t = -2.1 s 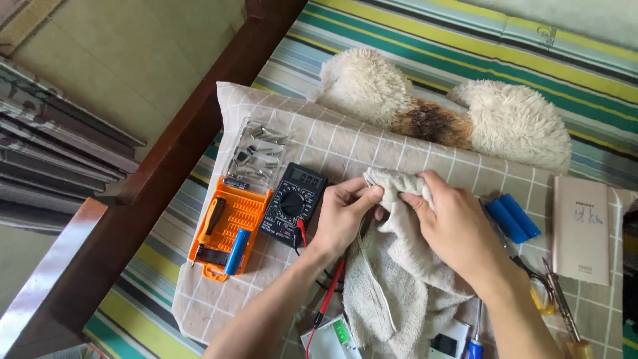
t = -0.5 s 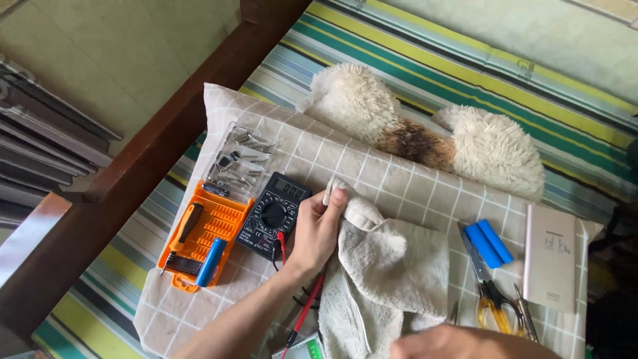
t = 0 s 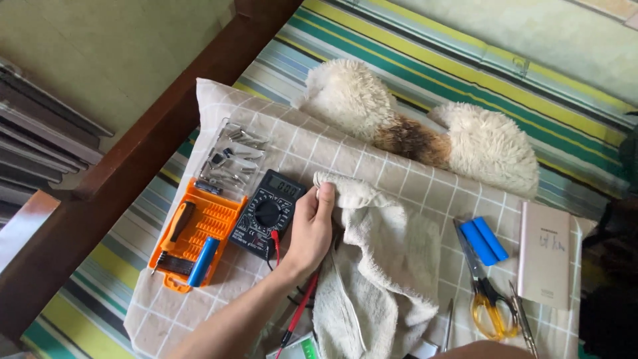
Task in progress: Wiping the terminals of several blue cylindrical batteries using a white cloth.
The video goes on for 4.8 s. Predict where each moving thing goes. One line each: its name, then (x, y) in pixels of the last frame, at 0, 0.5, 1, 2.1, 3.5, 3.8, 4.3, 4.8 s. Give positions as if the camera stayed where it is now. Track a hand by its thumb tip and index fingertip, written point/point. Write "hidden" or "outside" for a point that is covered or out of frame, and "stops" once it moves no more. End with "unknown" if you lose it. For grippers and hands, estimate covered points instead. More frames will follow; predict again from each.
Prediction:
white cloth: (374, 267) (376, 266) (371, 284) (374, 287) (375, 279) stops
left hand: (325, 180)/(331, 211) (342, 190)/(348, 208) (339, 197)/(356, 205) (354, 210)/(362, 196) (339, 192)/(349, 205) (357, 201)/(363, 212) (348, 201)/(349, 220) (339, 190)/(344, 205)

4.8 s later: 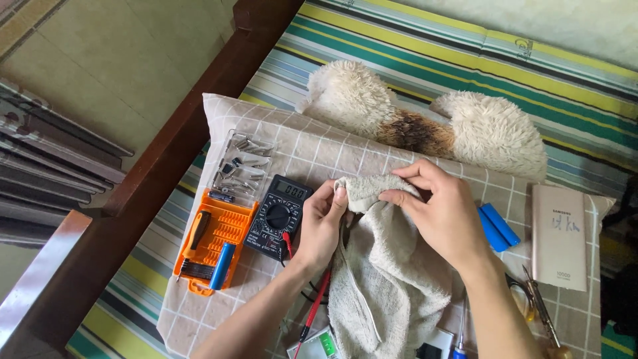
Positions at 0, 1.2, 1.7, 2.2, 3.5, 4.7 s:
white cloth: (389, 269) (389, 274) (387, 282) (391, 271) (392, 280) (387, 276)
left hand: (344, 188)/(350, 203) (344, 188)/(361, 188) (356, 193)/(359, 202) (360, 201)/(369, 208) (363, 198)/(373, 203) (346, 188)/(364, 197)
right hand: (380, 200)/(393, 179) (380, 203)/(373, 182) (382, 218)/(376, 190) (473, 222)/(446, 186) (392, 223)/(383, 211) (479, 294)/(424, 229)

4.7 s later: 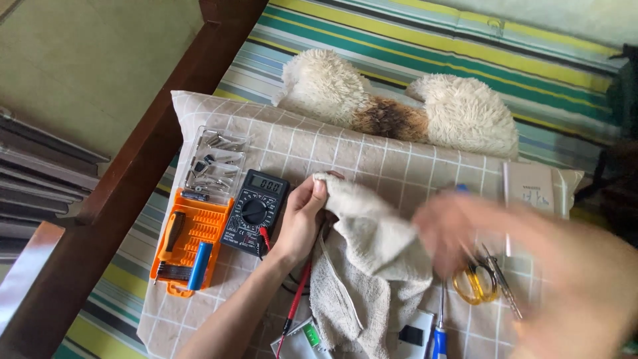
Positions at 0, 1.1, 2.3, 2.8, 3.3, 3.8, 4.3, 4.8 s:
white cloth: (367, 264) (372, 274) stops
blue cylindrical battery: hidden hidden (335, 208) (327, 204) (336, 206) (338, 201) (343, 193) (345, 192)
left hand: (323, 179)/(341, 187) (358, 197)/(360, 189) (364, 214)/(359, 201) (351, 201)/(348, 187) (364, 212)/(362, 194) (359, 209)/(350, 192) (352, 196)/(349, 216) (352, 198)/(351, 202)
right hand: (449, 274)/(398, 215) (365, 213)/(372, 202) (362, 217)/(392, 233) (356, 212)/(365, 205) (362, 207)/(382, 227) (361, 210)/(364, 187) (359, 210)/(353, 187) (362, 214)/(365, 196)

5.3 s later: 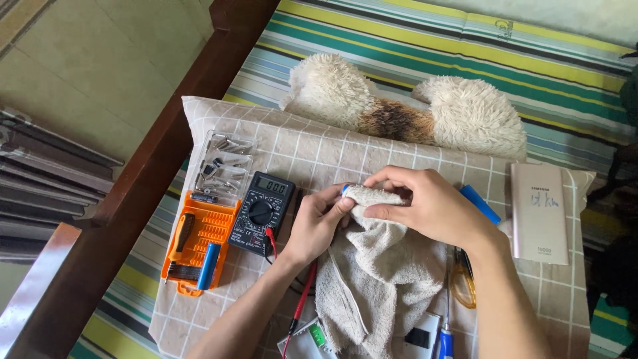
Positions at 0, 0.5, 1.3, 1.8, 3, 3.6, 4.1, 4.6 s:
blue cylindrical battery: (350, 190) (351, 187) (344, 187) hidden hidden (347, 204) (347, 206) (344, 199)
left hand: (354, 198)/(361, 191) (356, 196)/(361, 185) (348, 192)/(357, 193) (357, 201)/(355, 205) (353, 193)/(349, 219) (369, 204)/(356, 213) (369, 216)/(361, 223) (360, 205)/(363, 213)
right hand: (362, 212)/(365, 189) (370, 212)/(374, 190) (368, 212)/(365, 184) (365, 200)/(361, 177) (365, 219)/(371, 201) (376, 221)/(377, 211) (388, 227)/(390, 228) (356, 222)/(344, 188)

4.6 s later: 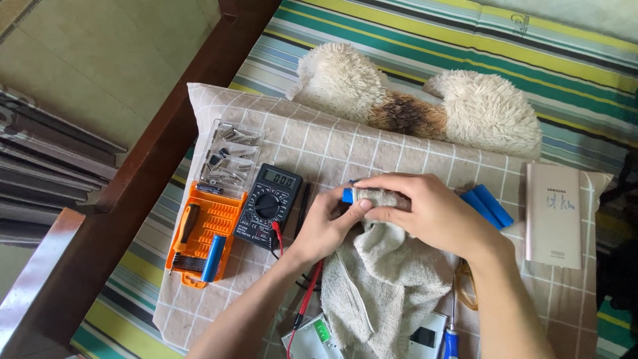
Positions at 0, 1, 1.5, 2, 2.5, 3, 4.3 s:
left hand: (371, 202)/(373, 211) (359, 191)/(361, 202) (356, 189)/(355, 203) (334, 180)/(353, 208) (336, 178)/(363, 204) (345, 183)/(342, 210) (361, 196)/(368, 190)
right hand: (368, 220)/(355, 184) (369, 204)/(368, 185) (400, 196)/(364, 171) (367, 223)/(357, 207) (383, 187)/(381, 179) (370, 217)/(357, 188) (380, 201)/(360, 183)

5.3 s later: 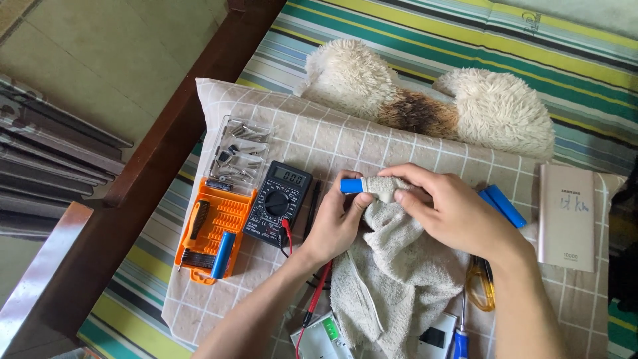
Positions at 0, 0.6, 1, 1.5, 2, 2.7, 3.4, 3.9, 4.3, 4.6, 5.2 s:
blue cylindrical battery: (358, 185) (365, 191) (366, 191) (365, 191) (365, 190) (366, 189) (367, 192) (371, 186) (368, 193) (370, 184) (366, 183)
left hand: (370, 193)/(368, 190) (379, 199)/(374, 196) (379, 199)/(373, 197) (379, 199)/(373, 197) (379, 199)/(373, 196) (379, 200)/(372, 197) (379, 201)/(375, 189) (359, 184)/(364, 182) (365, 189)/(367, 189) (375, 193)/(375, 185) (374, 189)/(377, 172)
right hand: (396, 200)/(375, 179) (380, 205)/(366, 185) (382, 205)/(368, 186) (383, 204)/(368, 185) (384, 204)/(368, 186) (385, 204)/(372, 184) (386, 204)/(374, 185) (404, 205)/(394, 190) (381, 218)/(376, 199) (389, 211)/(387, 190) (389, 212)/(385, 187)

